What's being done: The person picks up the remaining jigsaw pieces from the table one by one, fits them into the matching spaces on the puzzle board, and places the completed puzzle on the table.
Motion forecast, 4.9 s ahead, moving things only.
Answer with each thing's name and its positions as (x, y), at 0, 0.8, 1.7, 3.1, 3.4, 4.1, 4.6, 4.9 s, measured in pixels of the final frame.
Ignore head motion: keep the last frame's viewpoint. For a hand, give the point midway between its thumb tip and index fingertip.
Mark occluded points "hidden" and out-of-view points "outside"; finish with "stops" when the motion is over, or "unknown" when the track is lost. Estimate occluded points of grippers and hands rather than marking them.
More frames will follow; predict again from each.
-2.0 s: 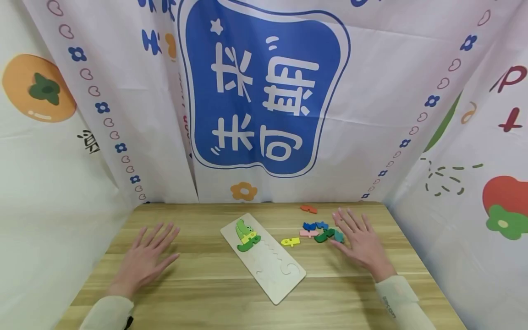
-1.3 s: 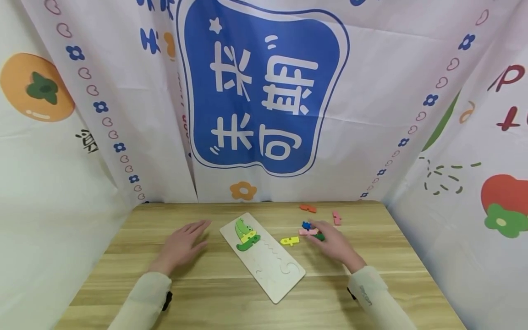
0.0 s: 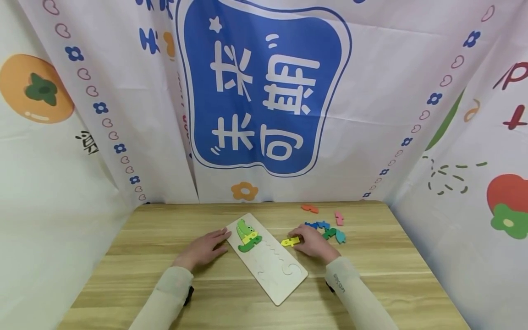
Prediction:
yellow jigsaw piece: (290, 242) (290, 242) (289, 229) (292, 219) (291, 220) (288, 224) (276, 230) (268, 234)
right hand: (284, 241) (287, 241) (288, 232) (285, 217) (284, 218) (280, 221) (270, 227) (263, 230)

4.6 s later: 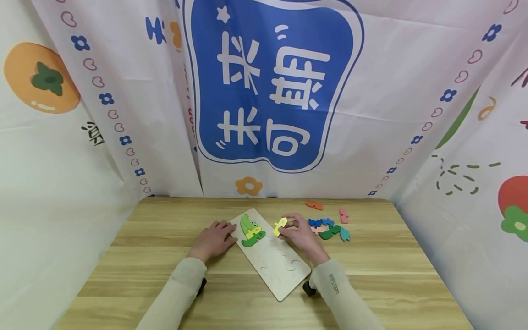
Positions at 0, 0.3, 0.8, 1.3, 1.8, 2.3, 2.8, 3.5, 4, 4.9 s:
yellow jigsaw piece: (280, 226) (271, 230) (266, 234) (264, 238) (263, 240) stops
right hand: (274, 223) (267, 226) (262, 229) (260, 234) (260, 237) (258, 238) (258, 238) (258, 238) (258, 238) (286, 223)

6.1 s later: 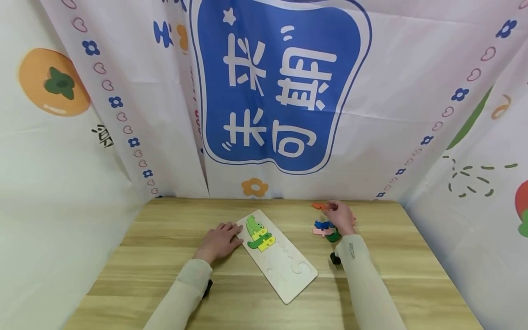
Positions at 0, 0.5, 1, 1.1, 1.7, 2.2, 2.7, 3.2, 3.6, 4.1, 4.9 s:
orange jigsaw piece: (321, 206) (320, 208) (320, 210) (320, 210) (315, 208) (315, 211) (317, 202) (318, 201) (318, 204) (311, 208) (307, 214)
right hand: (318, 207) (315, 211) (315, 214) (314, 214) (308, 209) (311, 211) (311, 207) (313, 202) (308, 207) (305, 205) (300, 210)

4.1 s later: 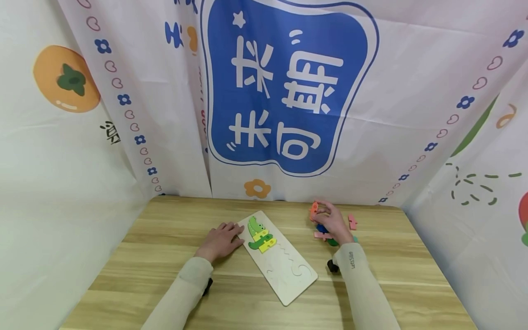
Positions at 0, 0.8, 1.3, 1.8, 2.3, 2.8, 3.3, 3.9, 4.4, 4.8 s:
orange jigsaw piece: (314, 211) (310, 216) (300, 226) (284, 235) (276, 244) (271, 249) stops
right hand: (307, 207) (302, 212) (295, 220) (281, 229) (272, 239) (268, 242) stops

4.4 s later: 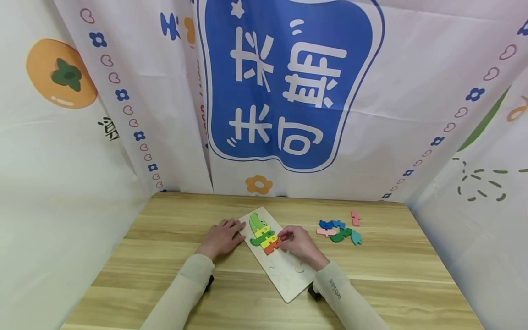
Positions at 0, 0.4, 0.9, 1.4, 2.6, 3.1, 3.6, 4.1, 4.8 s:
light pink jigsaw piece: (327, 231) (327, 231) (327, 231) (327, 231) (327, 231) (324, 233) (321, 231) (322, 225) (322, 218)
right hand: (271, 240) (272, 242) (272, 242) (278, 235) (323, 225) (321, 234) (319, 233) (317, 226) (320, 218)

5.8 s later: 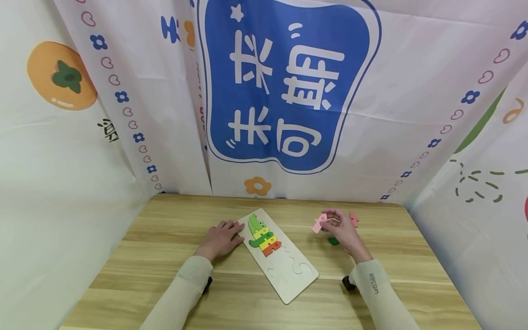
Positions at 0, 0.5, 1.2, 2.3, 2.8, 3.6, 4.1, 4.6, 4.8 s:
light pink jigsaw piece: (319, 223) (317, 225) (300, 239) (276, 254) stops
right hand: (314, 217) (311, 219) (295, 233) (273, 249) stops

